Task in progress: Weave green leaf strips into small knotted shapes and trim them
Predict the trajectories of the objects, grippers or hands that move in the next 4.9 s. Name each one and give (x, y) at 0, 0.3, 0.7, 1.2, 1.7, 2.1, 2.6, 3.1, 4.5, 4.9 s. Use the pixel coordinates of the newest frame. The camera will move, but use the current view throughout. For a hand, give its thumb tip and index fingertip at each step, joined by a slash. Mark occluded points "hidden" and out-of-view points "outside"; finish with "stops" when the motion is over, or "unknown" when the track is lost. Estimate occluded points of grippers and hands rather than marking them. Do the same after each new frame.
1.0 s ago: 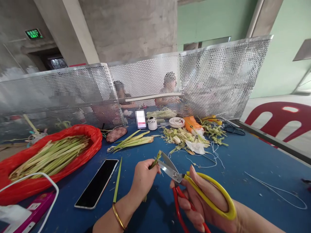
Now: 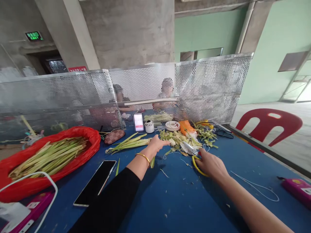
scissors with yellow and red handles: (197, 157) (205, 163) stops
tied bunch of green leaf strips: (154, 155) (145, 169) (139, 177) (142, 179) (150, 176) (159, 182) (169, 182) (162, 184) (158, 192) (156, 188)
left hand: (172, 142)/(165, 138) (157, 138)/(158, 145) (140, 154)/(145, 156) (141, 152)/(149, 157) (150, 157)/(154, 156) (154, 158)/(161, 157) (158, 161)/(162, 156) (151, 156)/(167, 164) (162, 166)/(171, 171) (159, 164)/(164, 166)
right hand: (198, 158)/(199, 155) (187, 163)/(184, 157) (172, 156)/(171, 144) (153, 148)/(152, 147) (157, 163)/(157, 164) (154, 172)/(156, 177) (158, 171)/(160, 176) (160, 177)/(152, 171) (168, 161)/(170, 163) (159, 185)/(151, 186)

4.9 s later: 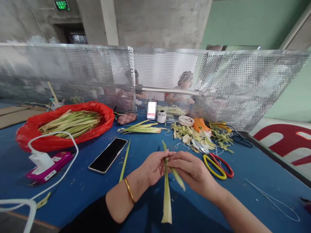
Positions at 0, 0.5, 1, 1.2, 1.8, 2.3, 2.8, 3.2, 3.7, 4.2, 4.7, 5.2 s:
tied bunch of green leaf strips: (167, 172) (168, 163) (168, 160) (167, 159) (169, 161) (178, 168) (166, 156) (165, 154) (165, 155) (171, 165) (161, 155) (163, 154)
left hand: (171, 151)/(177, 154) (171, 147)/(178, 149) (165, 144)/(175, 146) (163, 144)/(171, 144) (168, 147)/(176, 152) (190, 176)/(193, 182) (169, 145)/(176, 148) (169, 142)/(176, 146) (168, 144)/(177, 149) (189, 171)/(189, 174) (163, 141)/(171, 147) (162, 143)/(171, 145)
right hand: (173, 168)/(164, 168) (182, 149)/(183, 154) (181, 152)/(181, 154) (174, 169)/(166, 161) (181, 165)/(175, 165) (180, 153)/(178, 157) (170, 161)/(174, 172) (176, 162)/(179, 172) (178, 163)/(179, 169) (173, 162)/(171, 166) (172, 166)/(166, 168) (170, 169)/(169, 168)

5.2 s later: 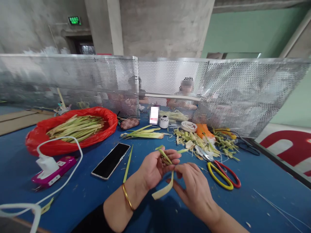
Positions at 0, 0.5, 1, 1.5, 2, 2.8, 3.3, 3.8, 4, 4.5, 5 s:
tied bunch of green leaf strips: (166, 161) (166, 159) (167, 161) (168, 163) (167, 164) (170, 159) (171, 159) (171, 161) (171, 162) (176, 169) (172, 162)
left hand: (165, 149)/(175, 152) (166, 148)/(175, 154) (172, 150)/(178, 156) (172, 155)/(179, 162) (169, 153)/(177, 160) (171, 150)/(180, 158) (171, 151)/(181, 160) (171, 152)/(181, 160) (172, 153)/(180, 158) (180, 165)/(190, 174) (171, 153)/(177, 162)
right hand: (174, 176)/(173, 176) (174, 174)/(168, 176) (172, 173)/(168, 175) (170, 176)/(167, 180) (172, 173)/(167, 179) (186, 154)/(185, 160) (181, 158)/(186, 169) (187, 152)/(187, 159) (185, 153)/(186, 161) (179, 159)/(183, 166) (183, 164)/(180, 164)

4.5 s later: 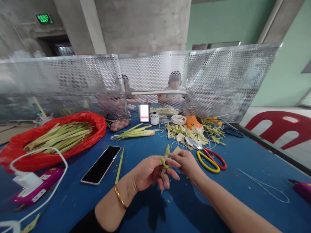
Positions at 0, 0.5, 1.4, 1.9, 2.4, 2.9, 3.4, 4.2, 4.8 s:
tied bunch of green leaf strips: (165, 164) (161, 157) (168, 168) (173, 158) (172, 158) (166, 156) (170, 160) (170, 158) (170, 161)
left hand: (168, 159)/(177, 166) (160, 149)/(166, 156) (172, 165)/(175, 169) (174, 164)/(173, 159) (179, 165)/(174, 163) (166, 154)/(159, 153) (173, 160)/(169, 159) (173, 159)/(174, 161) (170, 155)/(175, 162)
right hand: (168, 153)/(173, 159) (169, 157)/(167, 159) (169, 155)/(174, 163) (173, 151)/(179, 159) (172, 152)/(177, 160) (174, 156)/(168, 155) (177, 143)/(175, 142) (177, 151)/(171, 153) (176, 152)/(170, 156)

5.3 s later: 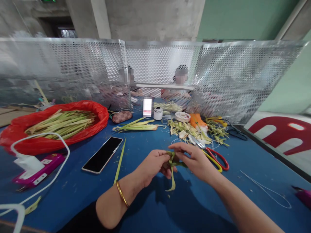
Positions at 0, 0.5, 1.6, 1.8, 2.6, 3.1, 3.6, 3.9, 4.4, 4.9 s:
tied bunch of green leaf strips: (173, 161) (177, 168) (180, 167) (179, 166) (180, 171) (182, 171) (173, 156) (168, 150) (167, 149) (164, 146)
left hand: (175, 156)/(177, 161) (181, 161)/(182, 169) (179, 162)/(186, 171) (184, 168)/(186, 170) (183, 160)/(189, 175) (189, 171)/(192, 180) (179, 159)/(180, 157) (173, 151)/(175, 151) (175, 153)/(175, 151) (169, 147)/(170, 148)
right hand: (176, 151)/(170, 150) (172, 153)/(175, 157) (183, 139)/(183, 145) (182, 140)/(183, 146) (178, 143)/(181, 149) (182, 141)/(182, 145) (178, 149)/(175, 149) (181, 150)/(179, 156) (181, 143)/(180, 141) (172, 155)/(178, 166)

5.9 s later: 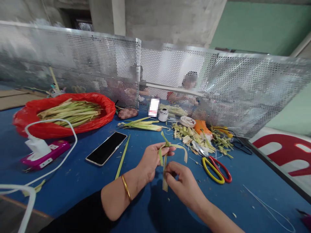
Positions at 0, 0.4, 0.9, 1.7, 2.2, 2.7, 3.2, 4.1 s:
tied bunch of green leaf strips: (167, 147) (174, 153) (177, 162) (182, 167) (184, 168) (186, 172) (187, 173) (180, 171)
left hand: (172, 149)/(174, 146) (179, 157)/(180, 152) (184, 165)/(184, 169) (189, 167)/(184, 180) (191, 164)/(183, 184) (192, 175)/(180, 189) (196, 174)/(189, 195) (189, 169)/(184, 180)
right hand: (169, 174)/(171, 180) (188, 148)/(186, 150) (179, 151)/(182, 159) (178, 154)/(185, 160) (182, 150)/(186, 157) (181, 152)/(185, 158) (181, 151)/(185, 158) (183, 147)/(181, 148)

